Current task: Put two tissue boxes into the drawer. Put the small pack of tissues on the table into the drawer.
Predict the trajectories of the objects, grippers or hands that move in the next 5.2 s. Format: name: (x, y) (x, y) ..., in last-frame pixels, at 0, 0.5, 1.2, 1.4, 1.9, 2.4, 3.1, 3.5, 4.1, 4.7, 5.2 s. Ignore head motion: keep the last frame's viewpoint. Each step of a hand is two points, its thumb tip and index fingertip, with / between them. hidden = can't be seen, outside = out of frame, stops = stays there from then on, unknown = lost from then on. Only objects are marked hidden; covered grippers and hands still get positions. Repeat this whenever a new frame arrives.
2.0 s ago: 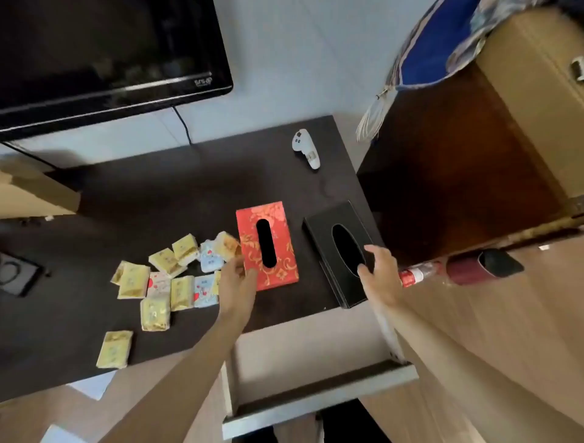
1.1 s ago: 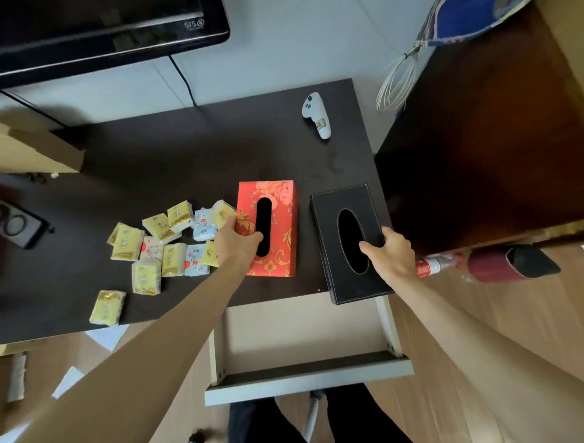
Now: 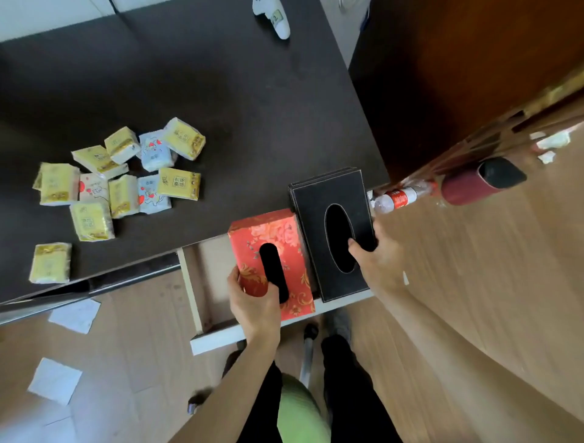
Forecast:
red patterned tissue box: (272, 267) (284, 296) (283, 295) (285, 297) (286, 298) (289, 293) (306, 288) (309, 293) (310, 293) (308, 295) (307, 298)
black tissue box: (336, 236) (346, 266) (338, 273) (337, 277) (334, 285) (335, 293) (354, 280) (355, 282) (355, 289) (355, 300) (341, 296)
left hand: (272, 281)/(241, 264) (281, 311)/(256, 297) (280, 299)/(247, 276) (277, 280)/(264, 240) (281, 269)/(278, 264) (283, 268)/(276, 258) (299, 263)/(295, 257) (301, 268)/(293, 264) (298, 268)/(295, 263) (298, 270)/(293, 261) (148, 241)/(154, 243)
right hand: (350, 240)/(356, 222) (360, 271)/(366, 251) (343, 275)/(352, 257) (334, 247)/(344, 217) (318, 243)/(322, 214) (307, 249)/(319, 213) (358, 260)/(376, 229) (357, 256)/(376, 233) (350, 240)/(347, 220) (333, 229)/(335, 235) (217, 202)/(208, 204)

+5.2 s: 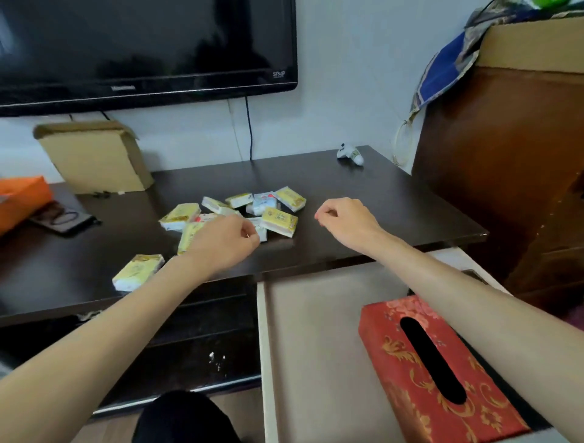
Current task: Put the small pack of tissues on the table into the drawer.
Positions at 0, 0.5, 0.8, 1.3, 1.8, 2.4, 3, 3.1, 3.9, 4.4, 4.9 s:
yellow tissue pack: (279, 222) (279, 219) (285, 223) (327, 260) (332, 304) (334, 329) (339, 329) (339, 330) (340, 325) stops
yellow tissue pack: (231, 227) (232, 226) (237, 226) (242, 230) (269, 279) (304, 337) (319, 332) (319, 332) (313, 330) stops
left hand: (255, 235)/(257, 244) (227, 238)/(226, 223) (236, 240)/(235, 219) (240, 243)/(241, 221) (275, 301)/(269, 263) (308, 358)/(297, 319) (318, 352)/(310, 320) (319, 353)/(311, 320) (248, 267)/(245, 247) (257, 206)/(256, 191) (245, 208)/(237, 196)
right hand: (324, 213)/(313, 220) (279, 232)/(277, 206) (286, 239)/(285, 201) (318, 269)/(319, 252) (326, 319)/(324, 291) (347, 350)/(330, 310) (333, 351)/(342, 320) (330, 352)/(342, 319) (295, 251)/(297, 254) (296, 201)/(293, 187) (268, 214)/(264, 189)

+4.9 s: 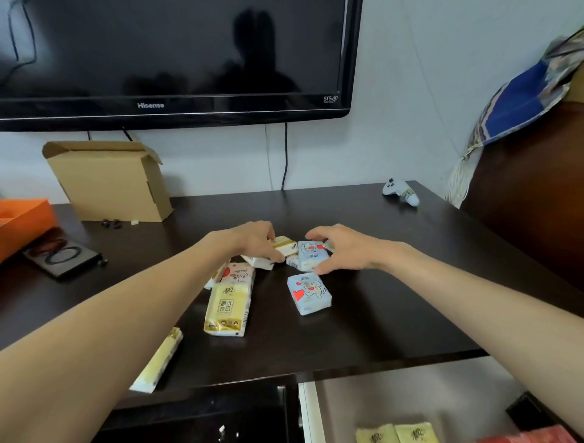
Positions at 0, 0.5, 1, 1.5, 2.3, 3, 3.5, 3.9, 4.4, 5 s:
yellow tissue pack: (285, 245) (295, 257) outside outside outside outside outside stops
blue cartoon tissue pack: (313, 254) (346, 266) outside outside outside outside outside stops
yellow tissue pack: (228, 309) (228, 309) (228, 309) (228, 309) (228, 309) (228, 309) (232, 309) (234, 310) (247, 325) outside
blue cartoon tissue pack: (309, 293) (309, 293) (309, 293) (309, 293) (309, 293) (309, 293) (309, 293) (308, 293) (341, 335) outside
left hand: (283, 258)/(272, 239) (303, 281)/(289, 239) outside outside outside outside (273, 320)/(264, 288) (232, 337)/(243, 275) (246, 348)/(245, 306) outside
right hand: (315, 270)/(308, 235) (346, 289)/(340, 245) outside/(446, 426) outside outside outside (339, 304)/(328, 289) (315, 312)/(300, 275) (339, 360)/(341, 316) outside

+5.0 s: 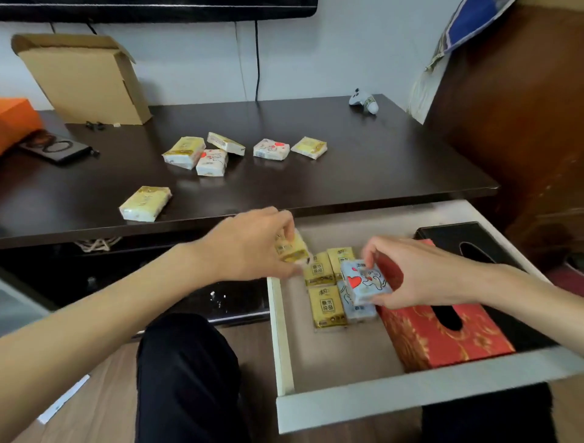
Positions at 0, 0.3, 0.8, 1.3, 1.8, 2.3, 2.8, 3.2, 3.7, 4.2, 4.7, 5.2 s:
yellow tissue pack: (293, 248) (344, 340) (344, 360) (338, 356) (343, 352) (335, 345) stops
blue cartoon tissue pack: (365, 280) (374, 323) (373, 341) (375, 345) (374, 344) (373, 338) stops
yellow tissue pack: (145, 203) (145, 203) (145, 203) (145, 203) (145, 203) (145, 203) (145, 203) (147, 205) (178, 203) (298, 240) (316, 260) (321, 261)
pink cartoon tissue pack: (212, 163) (212, 163) (212, 163) (212, 163) (212, 163) (212, 163) (209, 161) (213, 164) (238, 186) (346, 233) (351, 244) (348, 257)
left hand: (302, 274)/(289, 241) (350, 359)/(333, 327) (353, 376)/(343, 335) (336, 367)/(339, 336) (346, 360)/(345, 327) (261, 235)/(256, 227) (151, 234)/(151, 182) (143, 223)/(154, 187) (181, 219)/(177, 194) (304, 257)/(296, 229) (321, 271)/(315, 242) (328, 275)/(323, 237)
right hand: (369, 306)/(369, 271) (379, 346)/(384, 316) (375, 358)/(377, 328) (375, 353)/(376, 330) (366, 349)/(374, 326) (295, 219)/(297, 224) (208, 168)/(206, 150) (207, 170)/(207, 155) (231, 196)/(234, 173) (344, 253)/(349, 225) (358, 262)/(356, 235) (353, 273)/(349, 243)

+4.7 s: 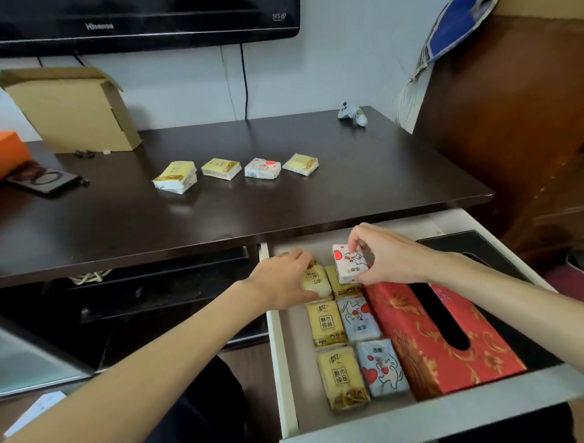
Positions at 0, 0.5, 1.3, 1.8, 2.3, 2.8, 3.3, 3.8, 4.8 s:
pink cartoon tissue pack: (349, 262) (348, 275) stops
yellow tissue pack: (175, 174) (175, 174) (175, 174) (175, 174) (182, 176) (202, 187) (243, 210) (274, 229) (330, 322)
yellow tissue pack: (221, 168) (221, 168) (221, 168) (221, 168) (214, 166) (241, 171) (286, 204) (314, 216) (361, 315)
left hand: (321, 292)/(313, 262) (328, 296)/(321, 256) (316, 262)/(310, 240) (194, 170)/(194, 161) (181, 196)/(186, 158) (216, 205)/(206, 169) (257, 227)/(243, 188) (281, 247)/(275, 206) (339, 344)/(336, 292)
right hand: (358, 282)/(354, 253) (354, 293)/(348, 261) (338, 242)/(337, 238) (253, 168)/(250, 171) (218, 174)/(212, 152) (235, 177)/(233, 153) (274, 224)/(277, 182) (309, 235)/(304, 201) (355, 342)/(348, 293)

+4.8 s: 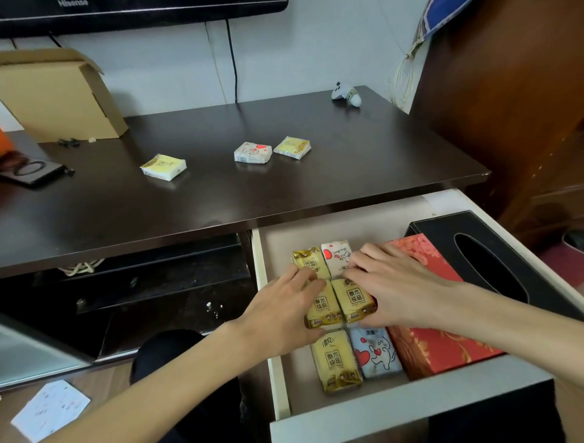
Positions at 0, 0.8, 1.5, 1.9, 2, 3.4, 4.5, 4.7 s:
yellow tissue pack: (163, 166) (163, 166) (175, 167) (220, 184) (231, 189) (343, 361) (340, 359) (337, 352)
yellow tissue pack: (292, 147) (292, 147) (284, 146) (291, 171) (292, 177) (377, 342) (378, 350) (374, 342)
left hand: (331, 327)/(328, 276) (259, 230)/(255, 199) (179, 174)/(164, 164) (221, 196)/(211, 183) (233, 202)/(223, 187) (343, 390)/(329, 352) (340, 394)/(325, 353) (334, 348)/(315, 318)
right hand: (347, 326)/(341, 277) (305, 203)/(303, 198) (288, 157)/(289, 141) (282, 187)/(289, 164) (287, 194)/(286, 172) (366, 375)/(383, 324) (357, 340)/(372, 323) (353, 263)/(364, 268)

